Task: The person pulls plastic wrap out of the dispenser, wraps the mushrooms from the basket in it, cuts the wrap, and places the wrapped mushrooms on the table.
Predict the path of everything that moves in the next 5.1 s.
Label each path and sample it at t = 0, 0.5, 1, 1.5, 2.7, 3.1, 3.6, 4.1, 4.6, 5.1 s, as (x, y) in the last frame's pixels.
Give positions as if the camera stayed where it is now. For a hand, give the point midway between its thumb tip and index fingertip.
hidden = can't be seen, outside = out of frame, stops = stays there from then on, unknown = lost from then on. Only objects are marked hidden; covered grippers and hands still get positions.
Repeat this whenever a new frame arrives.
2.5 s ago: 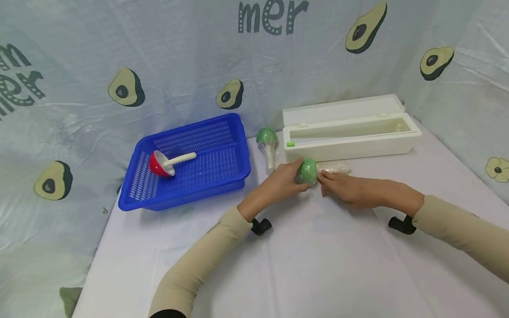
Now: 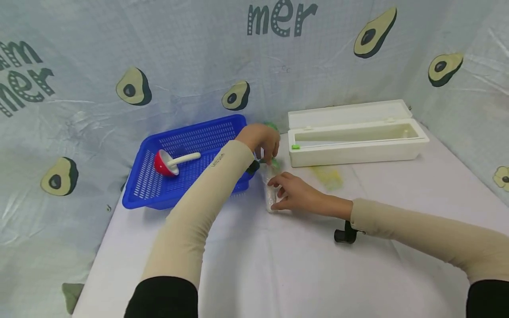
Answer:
length of clear plastic wrap: hidden hidden (340, 142) (340, 142) (329, 133) (330, 129) (339, 130) (346, 131) (349, 132) (351, 132)
left hand: (270, 161) (261, 152) (276, 151) (306, 147) (312, 139) (308, 128) (309, 128) (312, 128) (302, 137) (303, 133)
right hand: (267, 197) (270, 195) (281, 189) (343, 143) (337, 131) (337, 129) (361, 135) (379, 133) (389, 131) (397, 124)

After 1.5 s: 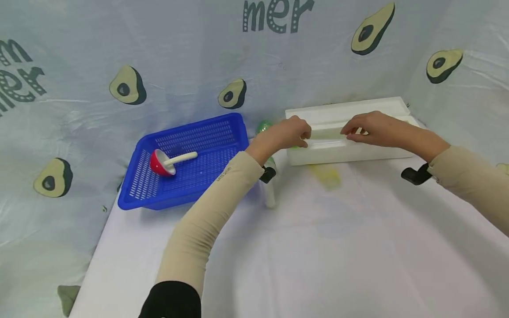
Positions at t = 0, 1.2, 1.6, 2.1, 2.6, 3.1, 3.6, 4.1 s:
length of clear plastic wrap: (328, 141) (326, 131) (326, 128) (336, 128) (344, 129) (346, 130) (348, 130) (350, 133)
left hand: (304, 145) (310, 137) (306, 126) (307, 126) (309, 126) (299, 135) (301, 131) (305, 136)
right hand: (341, 141) (335, 129) (335, 127) (359, 133) (377, 130) (388, 129) (395, 122) (398, 120)

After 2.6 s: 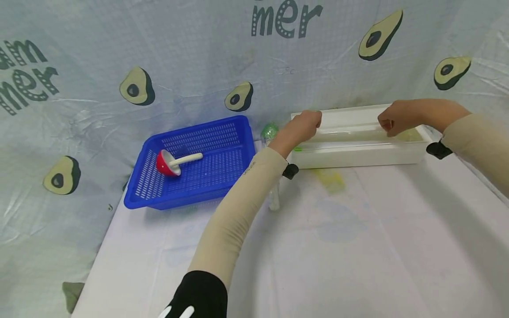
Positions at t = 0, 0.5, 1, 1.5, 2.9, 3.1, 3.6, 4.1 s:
length of clear plastic wrap: (352, 134) (354, 135) (356, 135) (358, 138) (362, 125) (362, 123) (369, 116) (368, 123)
left hand: (315, 130) (305, 139) (306, 134) (310, 140) (308, 116) (308, 113) (313, 100) (315, 99)
right hand: (383, 135) (394, 134) (401, 127) (404, 126) (422, 104) (424, 99) (435, 87) (428, 94)

